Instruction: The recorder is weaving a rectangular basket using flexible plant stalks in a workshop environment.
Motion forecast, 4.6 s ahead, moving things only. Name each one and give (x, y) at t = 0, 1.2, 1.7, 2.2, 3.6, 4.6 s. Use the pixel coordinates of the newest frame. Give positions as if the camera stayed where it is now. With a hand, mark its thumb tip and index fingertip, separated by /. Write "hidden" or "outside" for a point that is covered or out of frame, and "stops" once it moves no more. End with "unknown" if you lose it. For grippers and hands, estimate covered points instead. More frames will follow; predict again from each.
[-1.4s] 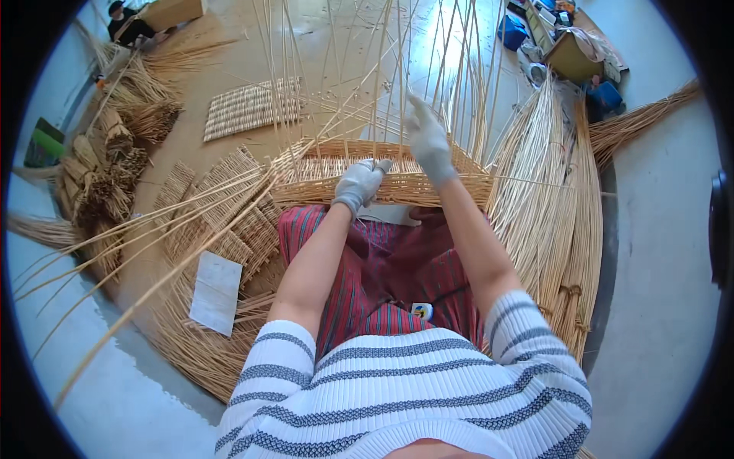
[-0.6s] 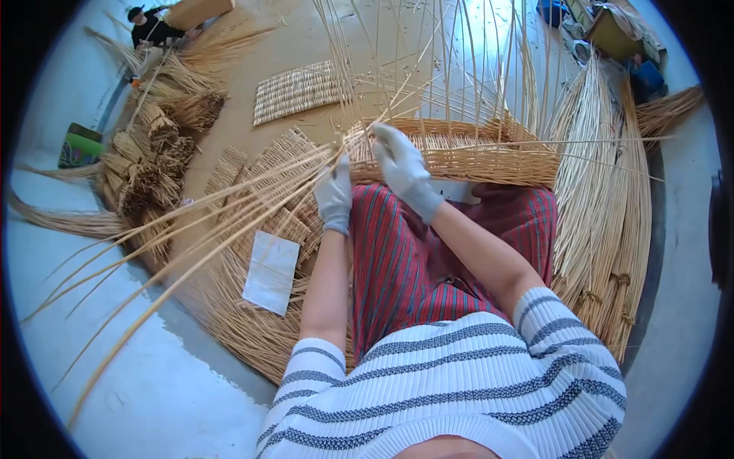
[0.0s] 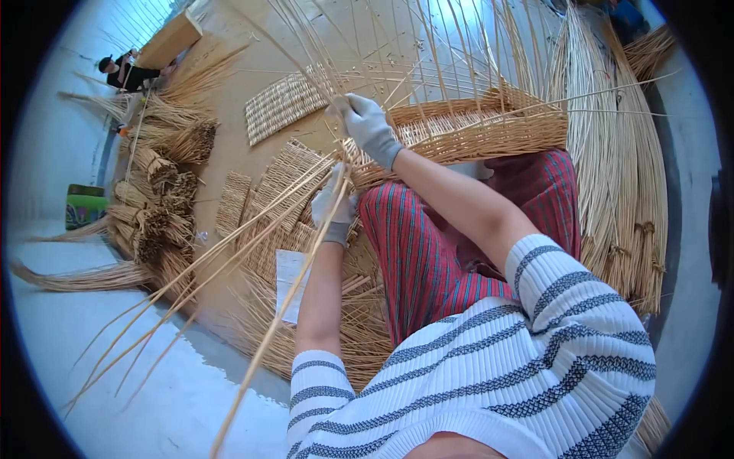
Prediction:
rectangular woven basket: (456, 132) (454, 138) (457, 135) (451, 136) (452, 140) (442, 145)
left hand: (356, 196)/(339, 169) (380, 155)/(365, 143) (380, 138)/(379, 155) (392, 129)/(376, 153) (321, 193)/(314, 192) (294, 140)/(319, 137)
right hand: (333, 104)/(330, 104) (436, 113)/(438, 113) (367, 80)/(364, 48) (445, 136)/(448, 124) (387, 222)/(380, 215) (317, 292)/(317, 272)

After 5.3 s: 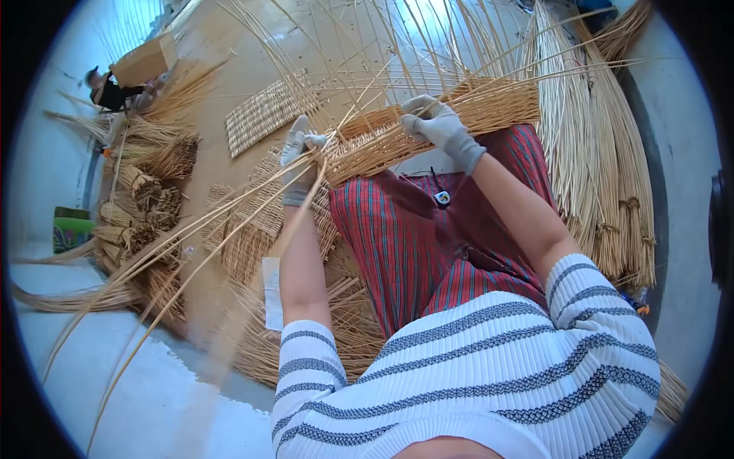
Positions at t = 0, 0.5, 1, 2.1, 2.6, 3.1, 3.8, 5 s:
left hand: (293, 135)/(300, 122) (343, 152)/(332, 153) (344, 148)/(327, 149) (379, 119)/(381, 128) (340, 172)/(327, 177) (312, 183)/(306, 180) (369, 165)/(334, 122) (291, 184)/(293, 181)
right hand: (400, 118)/(400, 109) (393, 115)/(394, 112) (314, 92)/(302, 85) (368, 67)/(333, 43) (356, 189)/(342, 157) (330, 152)/(305, 138) (329, 71)/(315, 55) (438, 82)/(434, 70)

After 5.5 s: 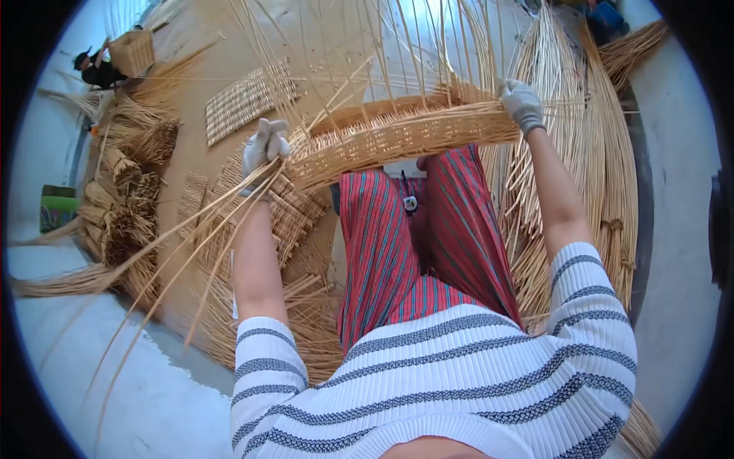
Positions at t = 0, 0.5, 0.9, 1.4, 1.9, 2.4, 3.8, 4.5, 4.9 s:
rectangular woven basket: (401, 131) (388, 143) (411, 135) (391, 88) (422, 105) (417, 135) stops
tape measure: (409, 203) (409, 203) hidden hidden hidden hidden (425, 256) (407, 200) (409, 199)
left hand: (260, 123)/(286, 126) (258, 152)/(250, 142) (308, 158)/(287, 167) (290, 89)/(274, 113) (315, 105)/(295, 124) (346, 170)/(335, 167) (386, 131)/(370, 90) (387, 129)/(361, 88) (395, 131)/(364, 89)
right hand: (500, 81)/(503, 88) (504, 86)/(506, 71) (403, 208)/(405, 205) (407, 214)/(404, 211) (400, 187)/(402, 187) (418, 206)/(415, 193) (419, 237)/(412, 248) (400, 176)/(395, 195) (400, 174)/(397, 192)

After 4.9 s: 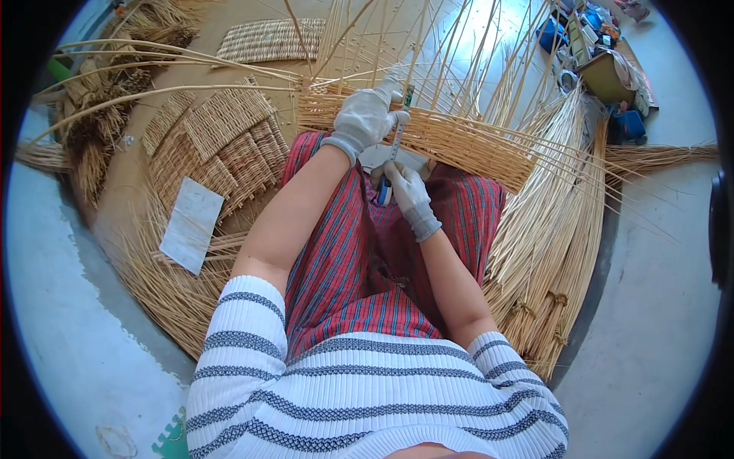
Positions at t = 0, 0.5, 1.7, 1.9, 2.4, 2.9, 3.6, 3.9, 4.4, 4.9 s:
rectangular woven basket: (419, 131) (418, 132) (417, 132) (417, 132) (416, 133) (417, 132) (441, 138) (424, 131) (411, 133) (411, 133)
tape measure: (384, 192) (382, 188) (377, 186) (377, 187) (375, 186) (394, 207) (448, 319) stops
left hand: (402, 120)/(392, 69) (400, 116)/(393, 68) (399, 115)/(393, 67) (399, 115)/(393, 67) (395, 115)/(392, 67) (387, 112)/(384, 71) (364, 107)/(365, 63) (349, 116)/(345, 77) (415, 229)/(425, 207) (483, 271)/(485, 266)
right hand: (388, 163)/(376, 179) (385, 159)/(374, 173) (384, 159)/(372, 168) (384, 159)/(372, 169) (381, 159)/(370, 167) (402, 178)/(389, 189) (485, 285)/(485, 283) (422, 303)/(426, 306) (431, 308)/(432, 308) (505, 254)/(523, 222)

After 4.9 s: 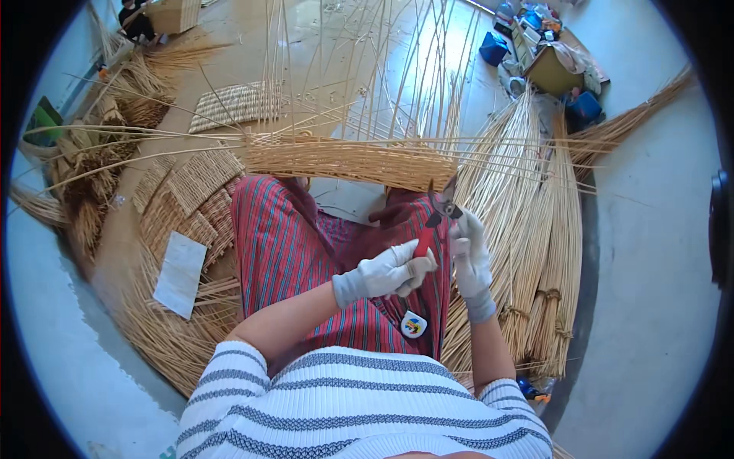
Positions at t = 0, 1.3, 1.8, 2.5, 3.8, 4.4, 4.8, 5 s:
red-handled pruning shears: (437, 218) (353, 120) (377, 121) (479, 246) hidden hidden (478, 279) (478, 279)
trimmed plant stalk: hidden (447, 164) (461, 182) (433, 141) hidden hidden hidden hidden
left hand: (429, 264)/(436, 263) (412, 159)/(406, 157) (432, 166)/(429, 164) (370, 171)/(375, 162) (229, 212)/(229, 201) (350, 140)/(346, 148) (344, 150)/(333, 130) (362, 167)/(355, 148)
right hand: (451, 246)/(464, 214) (381, 110)/(375, 110) (405, 113)/(399, 113) (466, 264)/(478, 258) (392, 164)/(389, 165) (369, 87)/(378, 61) (415, 169)/(410, 170) (413, 155)/(419, 147)

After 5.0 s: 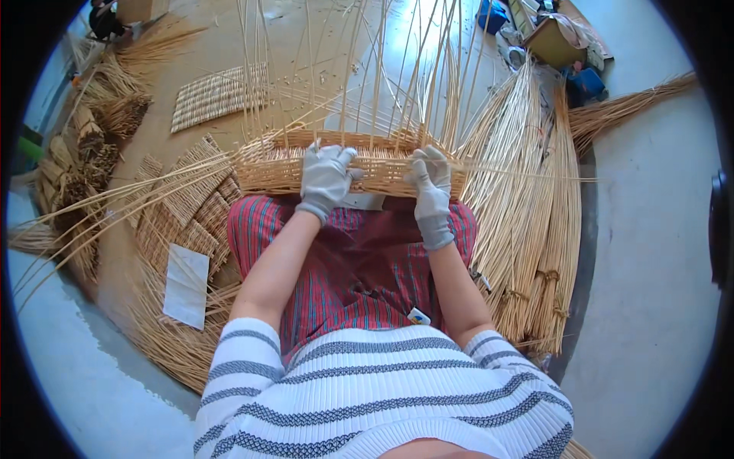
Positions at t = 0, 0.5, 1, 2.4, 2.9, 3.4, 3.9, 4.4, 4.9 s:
left hand: (361, 173)/(351, 153) (351, 176)/(355, 148) (391, 156)/(380, 134) (434, 171)/(442, 154) (447, 186)/(451, 152) (408, 149)/(404, 141) (408, 172)/(411, 147) (402, 188)/(381, 146) (414, 158)/(411, 153)
right hand: (416, 163)/(422, 152) (384, 102)/(403, 66) (432, 160)/(429, 154) (492, 117)/(491, 108) (509, 158)/(510, 144) (443, 164)/(457, 144) (449, 158)/(455, 151) (391, 99)/(398, 72) (472, 169)/(471, 165)

